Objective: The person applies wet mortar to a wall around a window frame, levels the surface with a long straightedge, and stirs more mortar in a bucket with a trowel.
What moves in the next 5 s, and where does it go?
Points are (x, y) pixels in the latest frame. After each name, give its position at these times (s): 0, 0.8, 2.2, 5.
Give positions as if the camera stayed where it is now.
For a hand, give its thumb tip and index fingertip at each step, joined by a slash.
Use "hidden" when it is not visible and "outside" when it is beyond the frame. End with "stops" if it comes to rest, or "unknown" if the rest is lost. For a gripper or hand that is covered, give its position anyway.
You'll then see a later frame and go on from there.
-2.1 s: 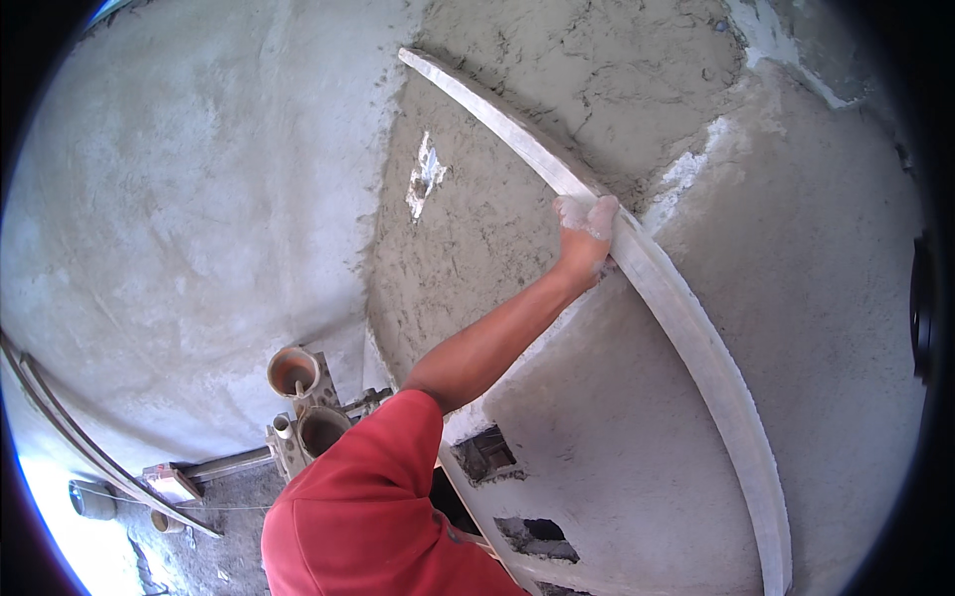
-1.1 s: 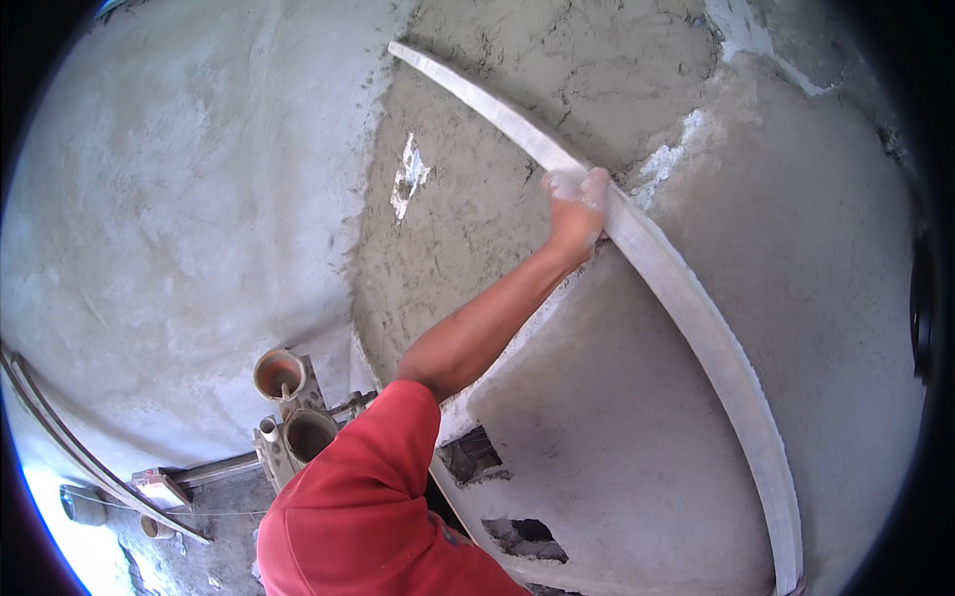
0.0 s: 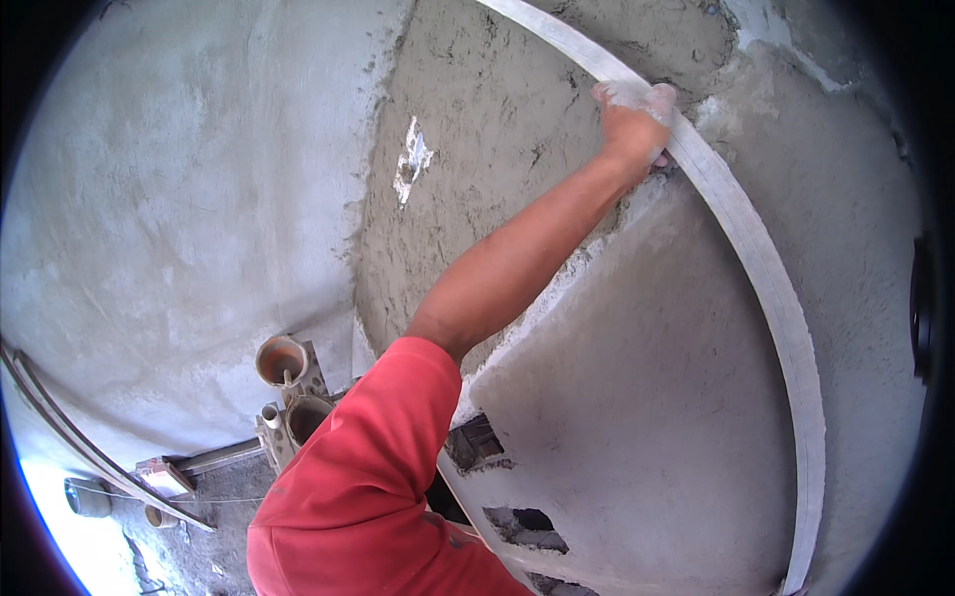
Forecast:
long metal straightedge: (754, 253) (620, 377) (643, 390) (796, 223)
left hand: (666, 92)/(643, 100) (529, 263)/(517, 270) (534, 232)/(525, 229) (679, 53)/(642, 57)
right hand: (782, 585)/(805, 589) outside/(780, 583) outside/(767, 591) unknown

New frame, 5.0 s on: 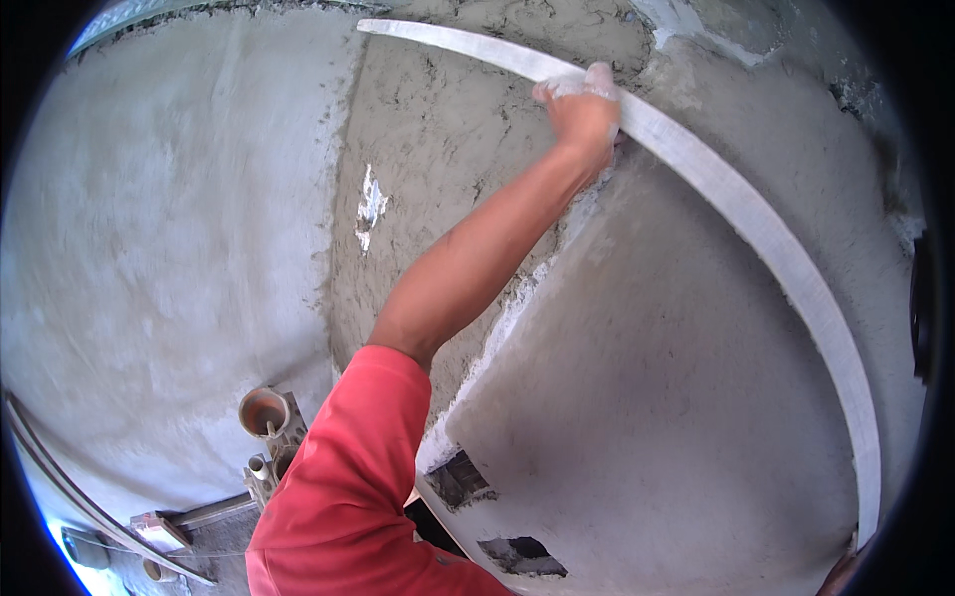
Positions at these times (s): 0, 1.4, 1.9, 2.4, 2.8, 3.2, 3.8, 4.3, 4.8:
long metal straightedge: (746, 213) (679, 303) (541, 408) (443, 516) (458, 525) (449, 537) (433, 587) (405, 556) outside
left hand: (606, 69)/(574, 79) (559, 176)/(555, 188) (492, 302)/(488, 297) (416, 432)/(382, 428) (421, 462)/(392, 461) (372, 471)/(373, 460) (321, 424)/(330, 428) (325, 436)/(325, 430) (322, 427)/(323, 424)

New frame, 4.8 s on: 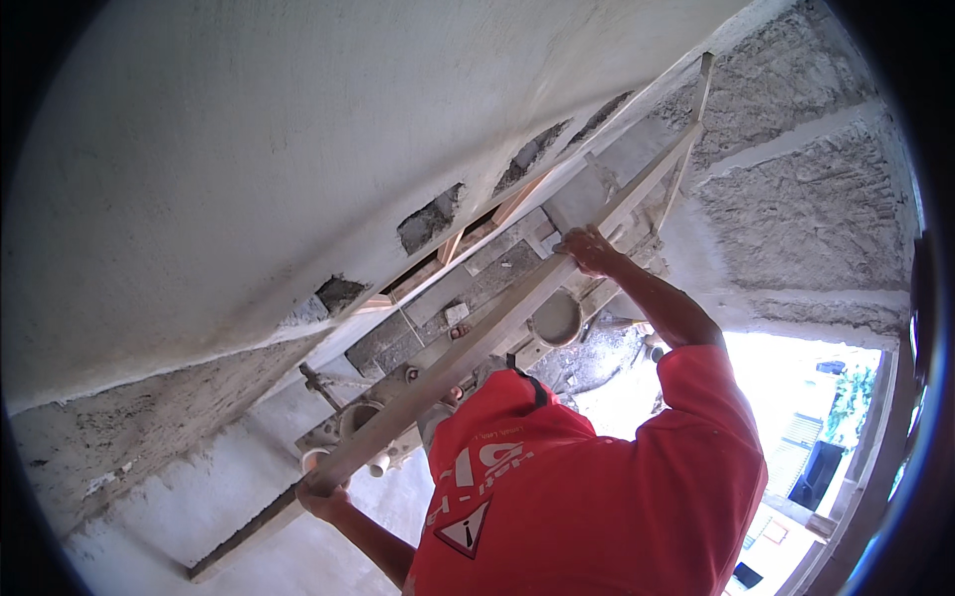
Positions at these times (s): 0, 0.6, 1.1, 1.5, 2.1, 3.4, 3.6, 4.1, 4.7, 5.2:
long metal straightedge: (470, 352) (434, 344) (458, 317) (403, 341) (410, 336) (388, 363) stops
left hand: (303, 480)/(300, 475) (303, 463)/(304, 452) (356, 387)/(346, 386) (369, 351)/(357, 359) (378, 356)/(379, 357) (411, 317)/(406, 317) (406, 312)/(396, 313) (339, 453)/(332, 457) (338, 420)/(341, 418) (338, 382)/(339, 381)
right hand: (575, 257)/(558, 249) (538, 250)/(523, 244) (542, 253)/(533, 249) (535, 262)/(525, 255) (520, 256)/(515, 252) (477, 264)/(480, 261) (469, 264)/(471, 261) (471, 261)/(472, 257) (439, 269)/(436, 264) (377, 313)/(372, 306)

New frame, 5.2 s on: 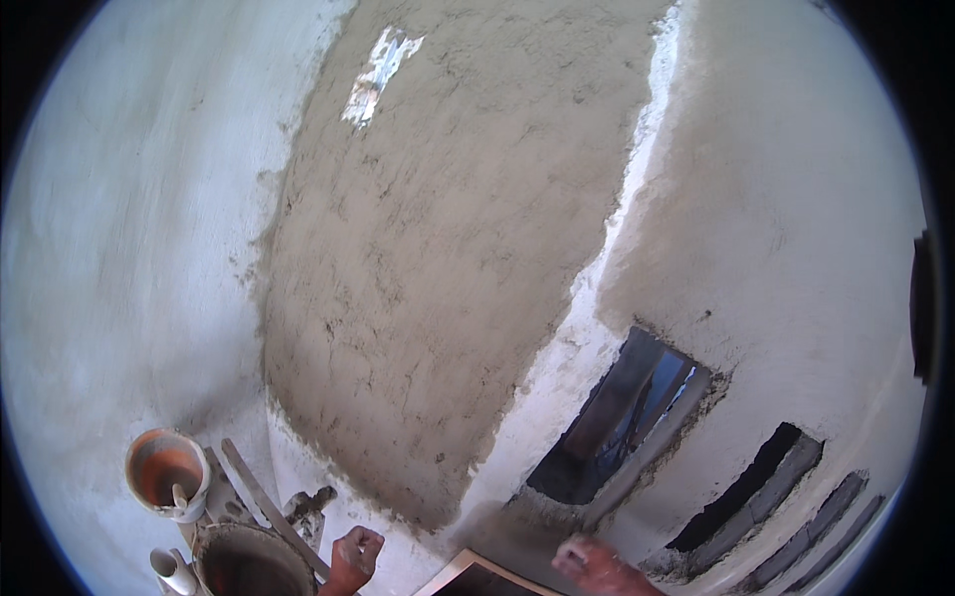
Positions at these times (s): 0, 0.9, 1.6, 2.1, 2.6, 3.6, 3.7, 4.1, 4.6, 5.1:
nearly empty mortar-stained bucket: (251, 566) (251, 566) (251, 566) (251, 566) (277, 579) hidden hidden hidden hidden hidden
left hand: (380, 540)/(377, 542) (361, 553)/(357, 553) (364, 556)/(358, 555) (197, 571)/(181, 565) (236, 591)/(230, 589) unknown
right hand: (555, 567)/(560, 555) (699, 562)/(739, 499) (641, 575)/(672, 525) (512, 564)/(511, 548) (472, 581)/(466, 568) outside outside outside unknown

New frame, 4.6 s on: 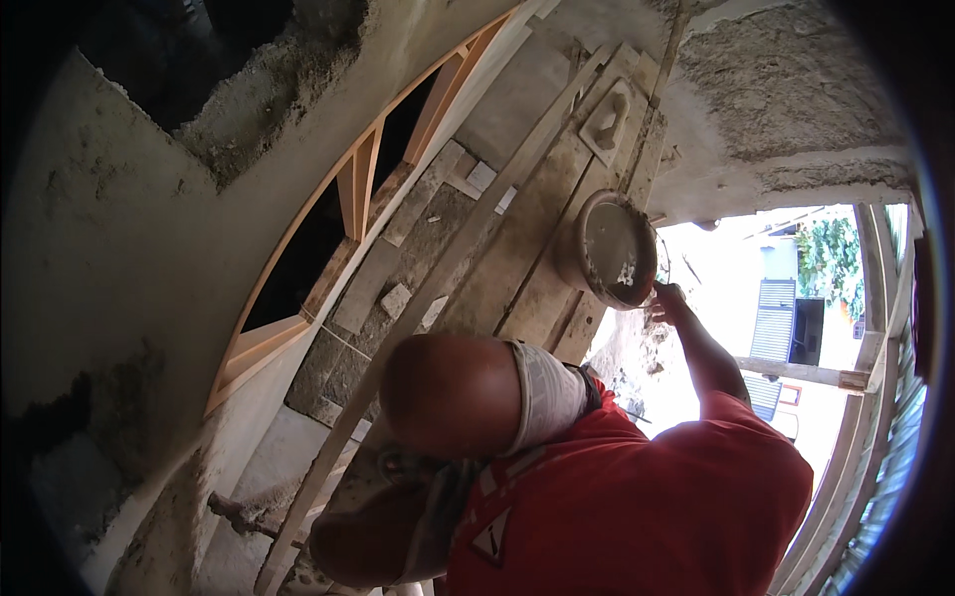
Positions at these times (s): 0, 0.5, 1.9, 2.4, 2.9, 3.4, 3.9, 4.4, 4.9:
bucket full of wet mortar: (612, 249) (641, 254) (340, 475) (372, 593) outside (401, 583) stops
left hand: (355, 465)/(353, 459) (403, 477)/(398, 467) (436, 506)/(433, 539) unknown
right hand: (663, 283)/(662, 294) (678, 212)/(683, 212) (322, 520)/(329, 507) outside outside outside outside outside outside

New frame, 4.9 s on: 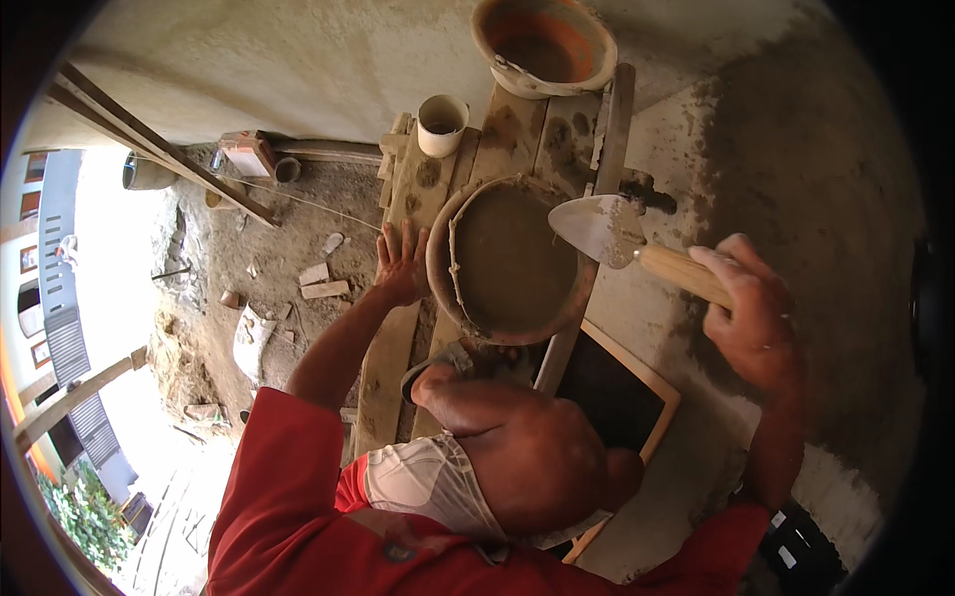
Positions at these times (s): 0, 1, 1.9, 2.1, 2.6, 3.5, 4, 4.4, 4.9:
wooden-handled trowel: (624, 243) (542, 252) (548, 282) (536, 266) (536, 268) (558, 241) (554, 266) (545, 287) (536, 286)
right hand: (721, 298)/(700, 245) (561, 318)/(555, 292) (540, 338)/(547, 332) (571, 319)/(572, 313) (560, 318)/(561, 315) (593, 272)/(596, 279) (557, 311)/(559, 309) (557, 329)/(560, 324) (566, 335)/(565, 335)

